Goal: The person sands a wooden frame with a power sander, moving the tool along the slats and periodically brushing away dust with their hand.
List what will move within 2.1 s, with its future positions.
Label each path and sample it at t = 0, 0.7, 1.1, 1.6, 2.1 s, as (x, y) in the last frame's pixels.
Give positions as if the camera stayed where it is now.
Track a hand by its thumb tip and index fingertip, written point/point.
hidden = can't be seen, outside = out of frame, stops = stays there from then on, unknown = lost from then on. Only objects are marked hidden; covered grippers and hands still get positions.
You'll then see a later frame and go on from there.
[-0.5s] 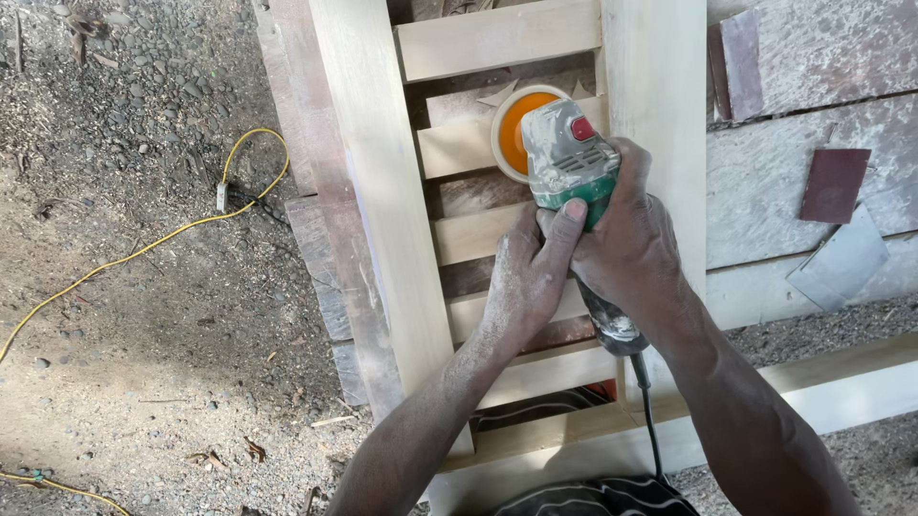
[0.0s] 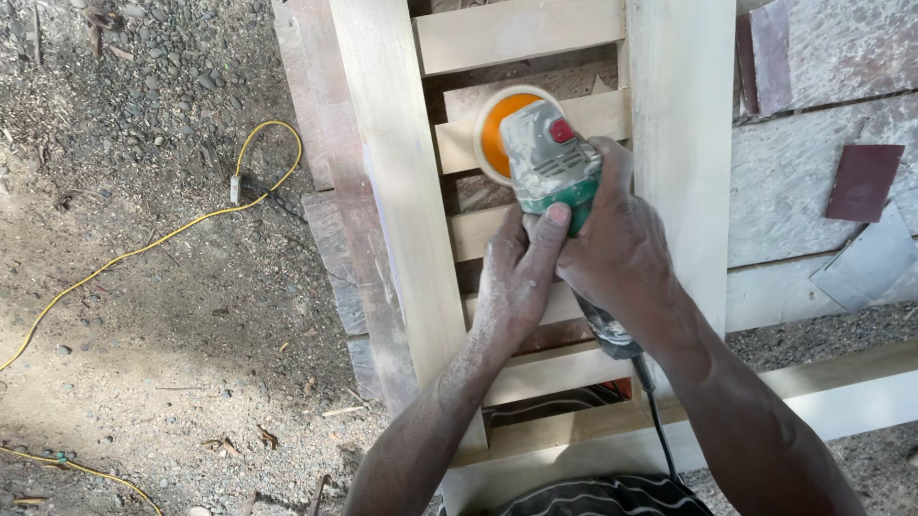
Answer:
green angle grinder with orange sanding disc: (554, 183) (522, 173) (514, 192) (596, 188) (564, 196)
left hand: (560, 208)/(560, 207) (515, 199)/(526, 211) (506, 218)/(516, 215) (593, 210)/(584, 234) (560, 218)/(567, 220)
right hand: (538, 218)/(594, 145) (503, 203)/(562, 133) (497, 223)/(555, 147) (577, 211)/(639, 157) (551, 228)/(617, 161)

